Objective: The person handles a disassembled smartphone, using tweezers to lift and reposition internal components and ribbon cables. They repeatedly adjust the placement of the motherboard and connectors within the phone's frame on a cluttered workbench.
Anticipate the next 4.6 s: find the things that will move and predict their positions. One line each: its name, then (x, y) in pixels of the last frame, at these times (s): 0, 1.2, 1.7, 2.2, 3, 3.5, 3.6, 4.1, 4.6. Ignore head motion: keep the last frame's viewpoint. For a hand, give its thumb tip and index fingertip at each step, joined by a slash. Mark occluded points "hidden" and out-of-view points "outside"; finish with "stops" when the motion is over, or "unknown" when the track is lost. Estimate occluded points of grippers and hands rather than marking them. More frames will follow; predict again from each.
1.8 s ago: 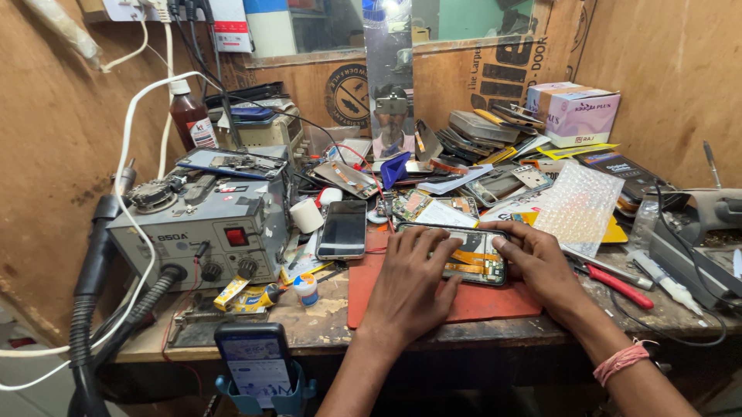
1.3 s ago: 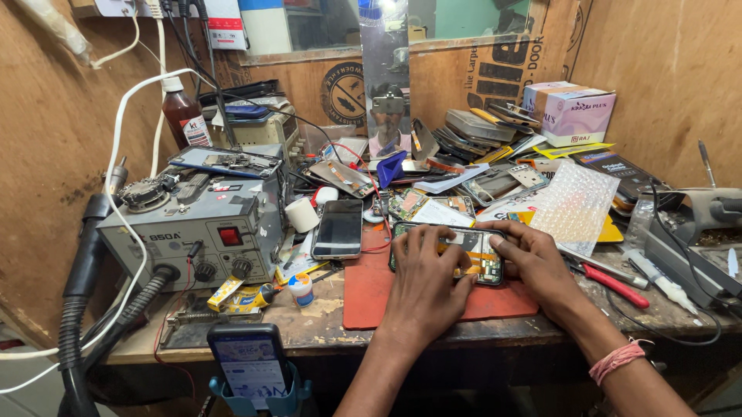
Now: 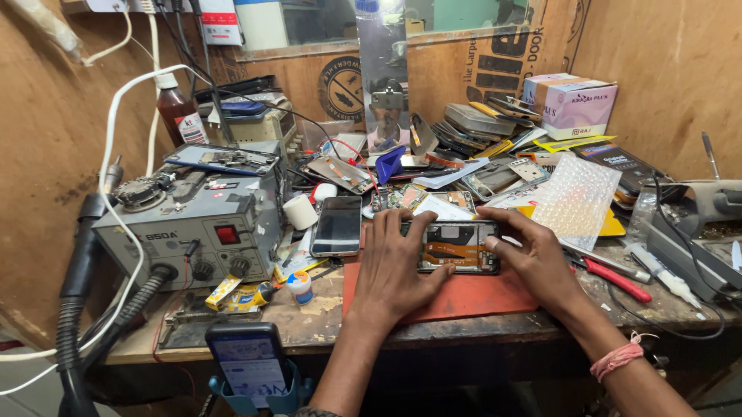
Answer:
disassembled smartphone: (446, 246) (425, 238) stops
left hand: (448, 272)/(429, 215) (431, 260)/(402, 219) (432, 261)/(403, 221) (431, 261)/(407, 212) (436, 266)/(405, 209) (437, 265)/(408, 211) (438, 267)/(408, 210) stops
right hand: (488, 242)/(480, 214) (493, 222)/(503, 215) (495, 224)/(507, 220) (506, 211)/(514, 208) (492, 259)/(507, 251) (497, 258)/(508, 246) (492, 262)/(505, 251) stops

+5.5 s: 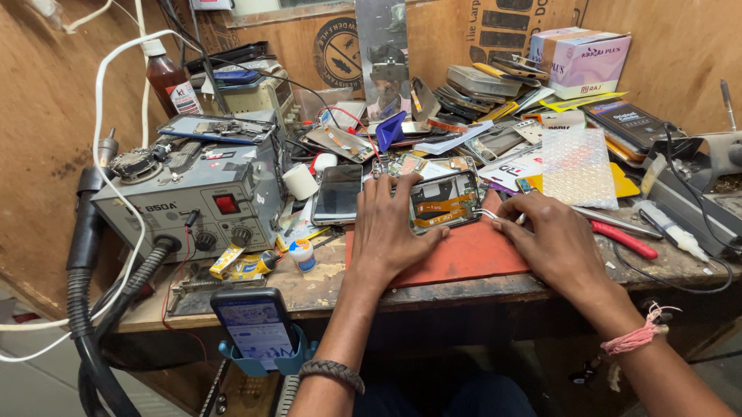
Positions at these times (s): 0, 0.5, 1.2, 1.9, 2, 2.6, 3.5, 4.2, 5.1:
curved metal tweezers: (503, 221) (503, 220) (505, 220) (507, 226) (508, 225) (510, 232) (489, 235) stops
left hand: (442, 234)/(415, 176) (442, 234)/(417, 174) (442, 233)/(415, 177) (442, 234)/(415, 178) (443, 234)/(415, 178) (442, 233)/(415, 178) (439, 234)/(424, 196) (457, 226)/(450, 188) (464, 212)/(457, 207)
right hand: (496, 222)/(504, 214) (497, 220)/(504, 213) (497, 221)/(504, 215) (493, 226)/(499, 217) (494, 227)/(500, 218) (493, 231)/(499, 223) (497, 192)/(490, 179) (477, 183)/(470, 176) (479, 183)/(465, 173)

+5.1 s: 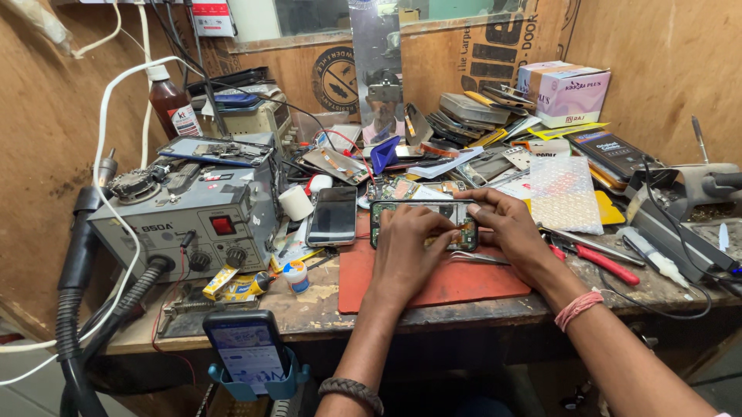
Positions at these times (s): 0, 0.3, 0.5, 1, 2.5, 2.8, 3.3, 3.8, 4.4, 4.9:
left hand: (457, 235)/(450, 230) (456, 232)/(449, 231) (455, 230)/(446, 226) (446, 219)/(439, 217) (443, 216)/(438, 216) (445, 219)/(439, 219) (449, 222)/(442, 220) (440, 215)/(437, 212) (448, 238)/(432, 192) (452, 237)/(449, 188)
right hand: (471, 208)/(458, 198) (468, 208)/(456, 196) (468, 207)/(455, 194) (469, 230)/(455, 190) (457, 255)/(447, 183) (464, 249)/(447, 185) (463, 247)/(448, 185) (456, 253)/(449, 185) (462, 248)/(450, 189) (460, 244)/(452, 191)

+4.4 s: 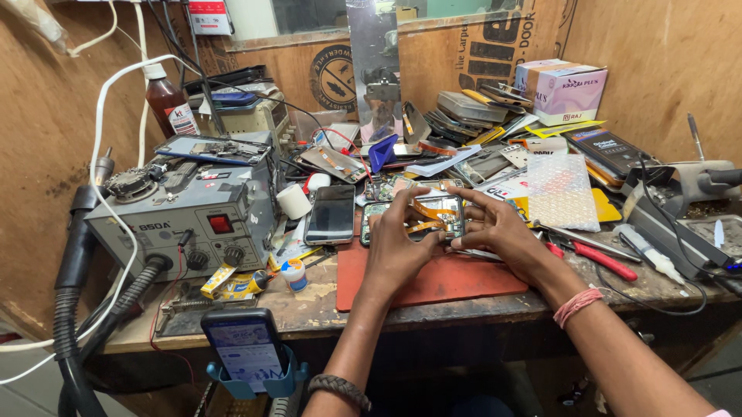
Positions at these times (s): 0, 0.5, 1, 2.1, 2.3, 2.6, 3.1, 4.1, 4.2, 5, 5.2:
left hand: (444, 236)/(427, 190) (447, 235)/(444, 186) (431, 239)/(433, 222) (443, 236)/(443, 204) (442, 234)/(442, 208) (439, 230)/(442, 205) (441, 218)/(437, 208) (450, 242)/(441, 205) (448, 241)/(440, 205) (447, 240)/(443, 208) (448, 237)/(443, 211)

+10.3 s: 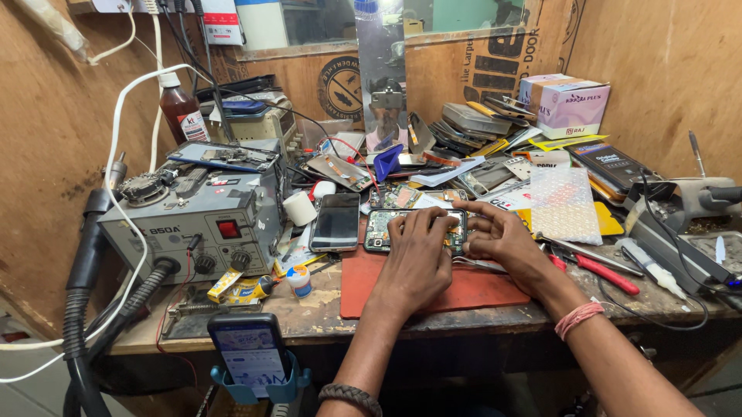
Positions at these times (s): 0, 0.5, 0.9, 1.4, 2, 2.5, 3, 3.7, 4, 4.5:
left hand: (441, 252)/(452, 219) (444, 253)/(453, 217) (445, 253)/(453, 219) (446, 255)/(453, 220) (450, 254)/(454, 217) (454, 254)/(454, 225) (452, 254)/(452, 249) (457, 245)/(449, 234) (454, 242)/(451, 238) (455, 245)/(449, 242)

